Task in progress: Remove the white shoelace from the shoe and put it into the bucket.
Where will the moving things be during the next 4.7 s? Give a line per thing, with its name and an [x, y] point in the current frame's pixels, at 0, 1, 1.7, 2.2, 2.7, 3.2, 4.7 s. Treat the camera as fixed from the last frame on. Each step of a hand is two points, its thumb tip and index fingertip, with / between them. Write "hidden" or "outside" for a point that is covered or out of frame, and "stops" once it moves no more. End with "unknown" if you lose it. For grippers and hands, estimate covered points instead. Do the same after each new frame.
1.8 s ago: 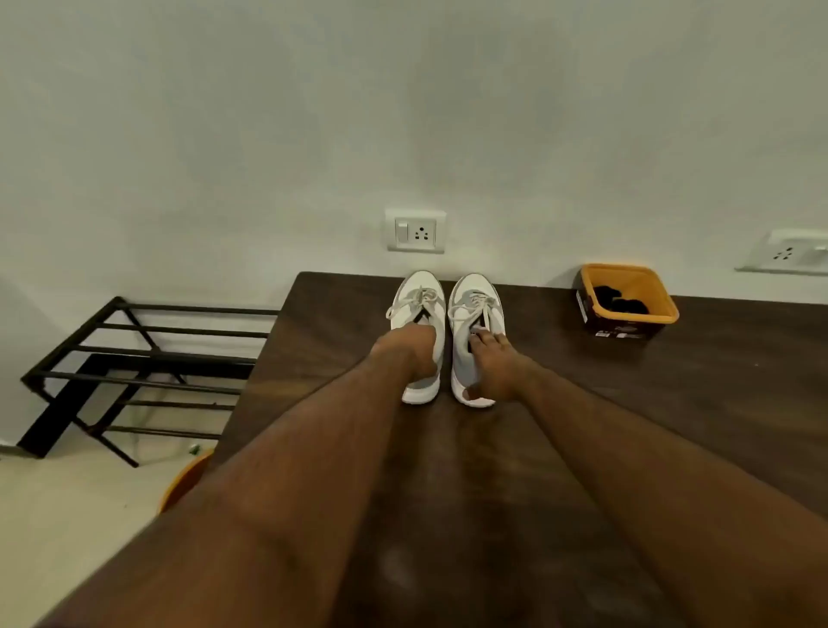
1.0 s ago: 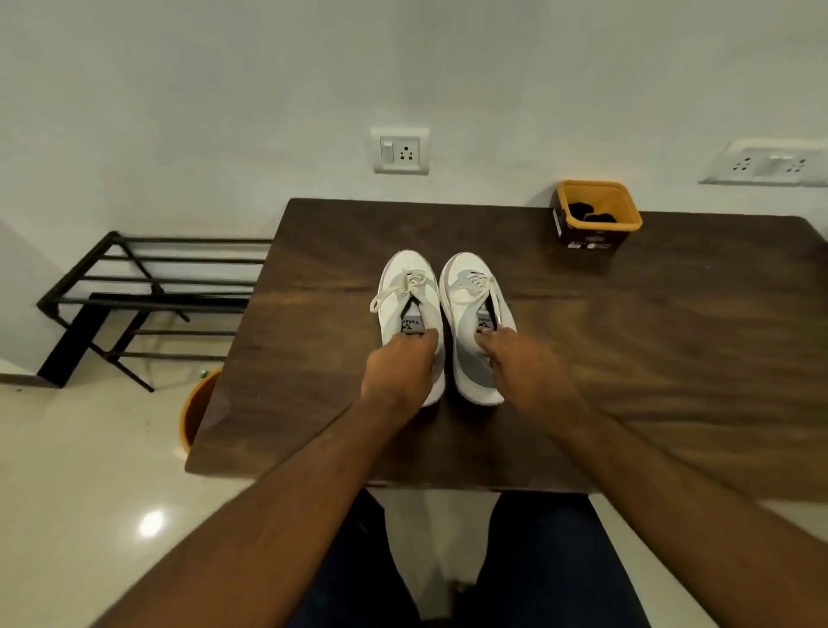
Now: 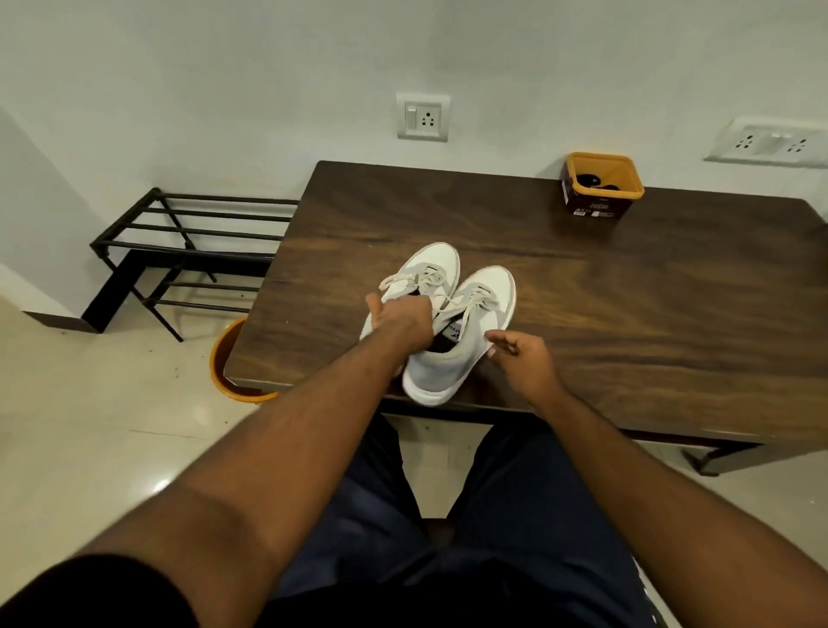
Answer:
white and grey sneaker: [414, 289] [467, 303] [474, 358] [467, 347] stops
white and grey sneaker: [462, 334] [417, 309] [395, 354] stops
white shoelace: [418, 278] [472, 292] [478, 342] [466, 333] [474, 315] [485, 299] [493, 308]
left hand: [427, 326]/[420, 325] [402, 282]/[384, 271] [492, 380]/[458, 317] [491, 362]/[448, 290] [482, 365]/[450, 292] [484, 367]/[453, 293] [474, 324]/[453, 287]
right hand: [491, 355]/[486, 339] [467, 330]/[488, 317] [498, 340]/[501, 333] [469, 308]/[468, 312] [493, 278]/[490, 290] [576, 196]/[575, 203] [530, 274]/[540, 252]

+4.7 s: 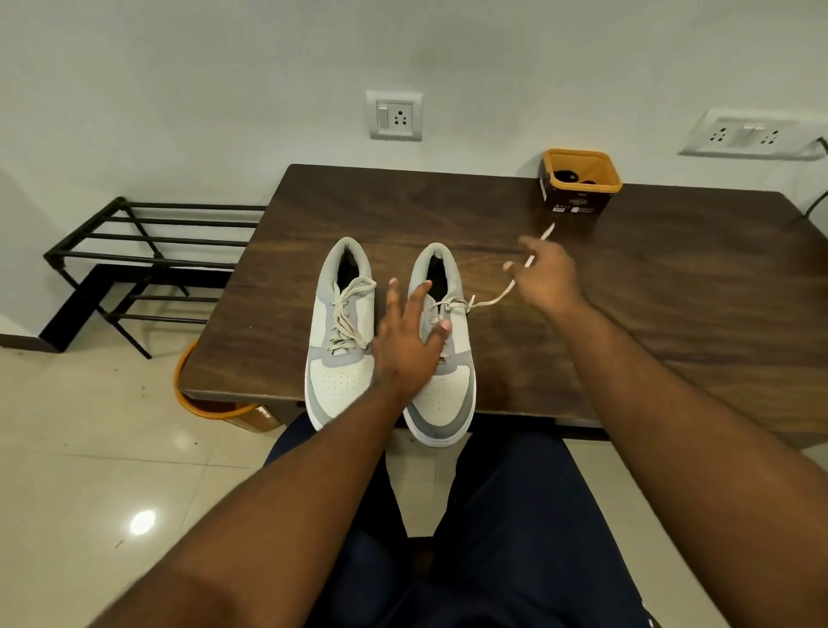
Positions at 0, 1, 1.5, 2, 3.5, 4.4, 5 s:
white and grey sneaker: [442, 344] [438, 347] [442, 350] [444, 363] stops
white shoelace: [471, 304] [419, 311] [438, 327] [435, 336] [461, 348] [438, 334] [425, 341]
left hand: [449, 319]/[426, 282] [296, 235]/[275, 200] [433, 342]/[418, 310] [456, 366]/[430, 315] [451, 324]/[445, 317] [385, 290]/[381, 279] [311, 288]/[309, 282]
right hand: [507, 265]/[518, 242] [432, 320]/[438, 299] [451, 325]/[460, 304] [444, 315]/[444, 320] [472, 322]/[472, 270] [441, 348]/[449, 322] [439, 348]/[450, 323]

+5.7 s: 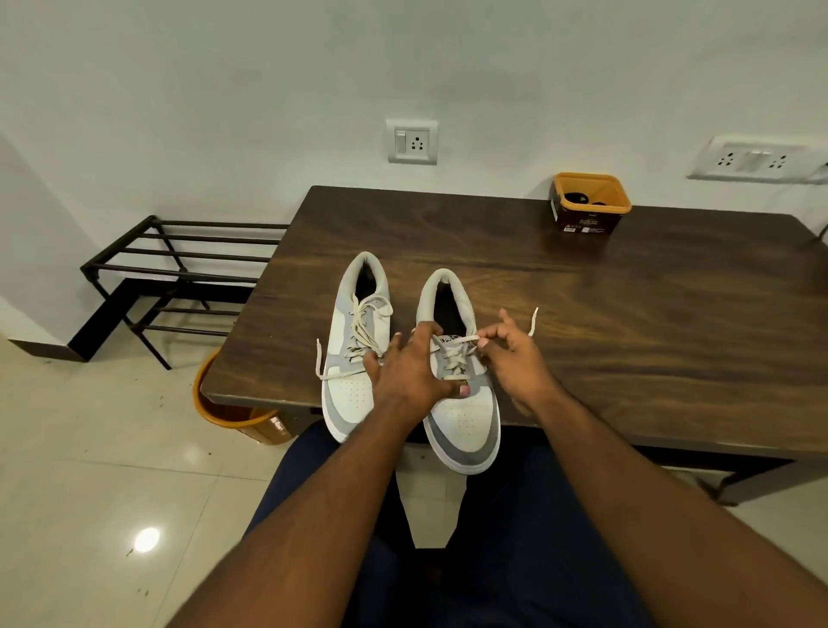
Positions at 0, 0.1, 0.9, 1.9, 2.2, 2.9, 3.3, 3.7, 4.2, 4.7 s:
white shoelace: [457, 350] [456, 350] [447, 354] [484, 356] [479, 354] [478, 354] [461, 358] [449, 352] [453, 364] [457, 363]
left hand: [471, 384]/[441, 329] [472, 382]/[441, 328] [468, 385]/[436, 332] [468, 388]/[441, 334] [453, 349]/[456, 337] [462, 331]/[459, 331] [412, 305]/[408, 305] [368, 301]/[369, 298] [470, 399]/[444, 318] [468, 396]/[432, 325]
right hand: [477, 343]/[469, 344] [472, 343]/[469, 339] [448, 340]/[441, 327] [554, 289]/[549, 288] [459, 382]/[465, 308] [452, 405]/[462, 324] [451, 407]/[461, 326] [454, 403]/[464, 326] [456, 357]/[446, 347] [474, 361]/[471, 365]

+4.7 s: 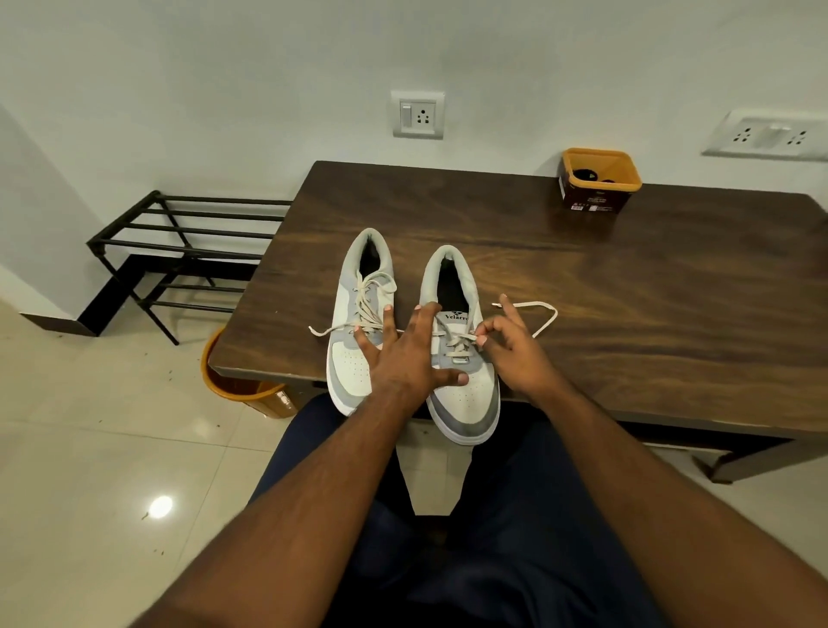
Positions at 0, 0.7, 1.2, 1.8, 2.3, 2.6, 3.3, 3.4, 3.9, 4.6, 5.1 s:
white shoelace: [459, 339] [471, 341] [461, 337] [454, 339] [459, 338] [490, 334] [525, 330] [528, 332] [529, 334] [523, 333] [457, 335]
left hand: [470, 371]/[435, 302] [470, 371]/[434, 301] [469, 374]/[434, 303] [468, 373]/[434, 302] [468, 374]/[434, 303] [468, 374]/[435, 304] [467, 338]/[465, 335] [465, 335]/[465, 339] [446, 321]/[451, 313] [456, 318]/[457, 311] [427, 297]/[422, 280]
right hand: [476, 338]/[474, 341] [509, 336]/[503, 330] [478, 315]/[469, 314] [457, 323]/[457, 325] [474, 317]/[471, 319] [543, 303]/[537, 303] [437, 360]/[471, 322] [435, 361]/[471, 325] [444, 345]/[474, 325] [443, 344]/[474, 325] [426, 347]/[471, 328]

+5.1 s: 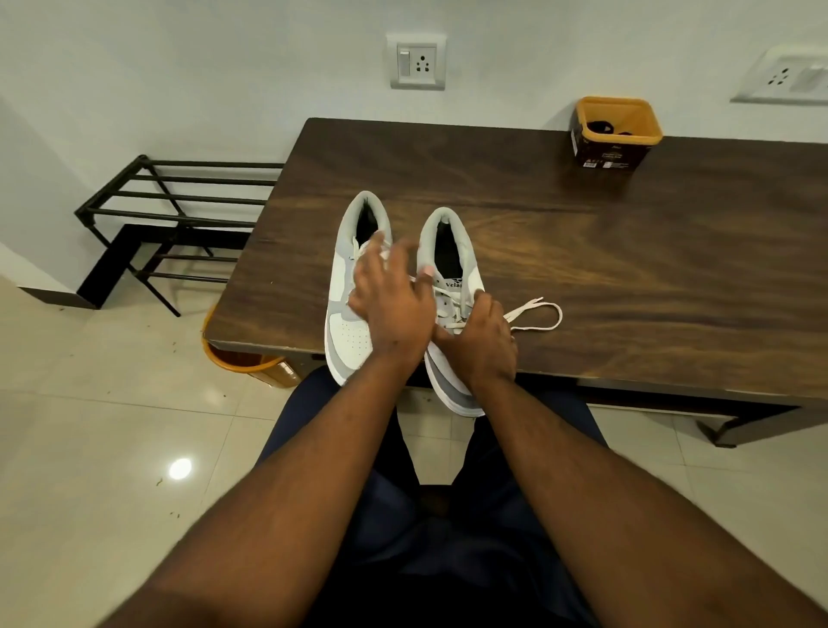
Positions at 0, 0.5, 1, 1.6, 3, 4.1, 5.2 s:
white shoelace: [459, 306] [449, 297] [452, 305] [451, 303] [459, 314] [462, 313] [479, 316]
left hand: [427, 265]/[421, 247] [376, 242]/[379, 237] [434, 271]/[443, 275] [457, 324]/[460, 240] [469, 350]/[460, 259] stops
right hand: [426, 318]/[474, 298] [423, 324]/[475, 299] [424, 321]/[474, 299] [457, 294]/[473, 282] [465, 310]/[471, 317] [478, 300]/[475, 308] [499, 306]/[498, 294]

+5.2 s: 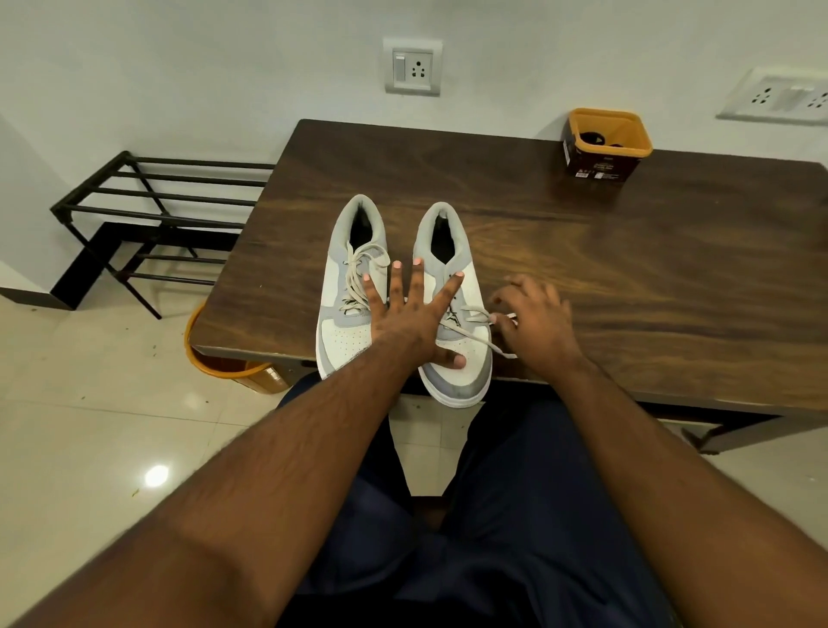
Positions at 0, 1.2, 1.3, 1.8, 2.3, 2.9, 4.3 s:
white shoelace: [475, 324] [490, 328] [495, 328] [465, 323] [527, 326] [528, 321] [464, 322]
left hand: [464, 358]/[455, 266] [463, 362]/[454, 267] [463, 362]/[455, 268] [465, 359]/[454, 267] [464, 360]/[454, 266] [446, 307]/[429, 325] [457, 343]/[451, 344]
right hand: [495, 314]/[494, 302] [537, 307]/[540, 308] [545, 300]/[549, 301] [476, 316]/[475, 312] [561, 250]/[556, 253] [428, 333]/[471, 295] [436, 332]/[468, 294]

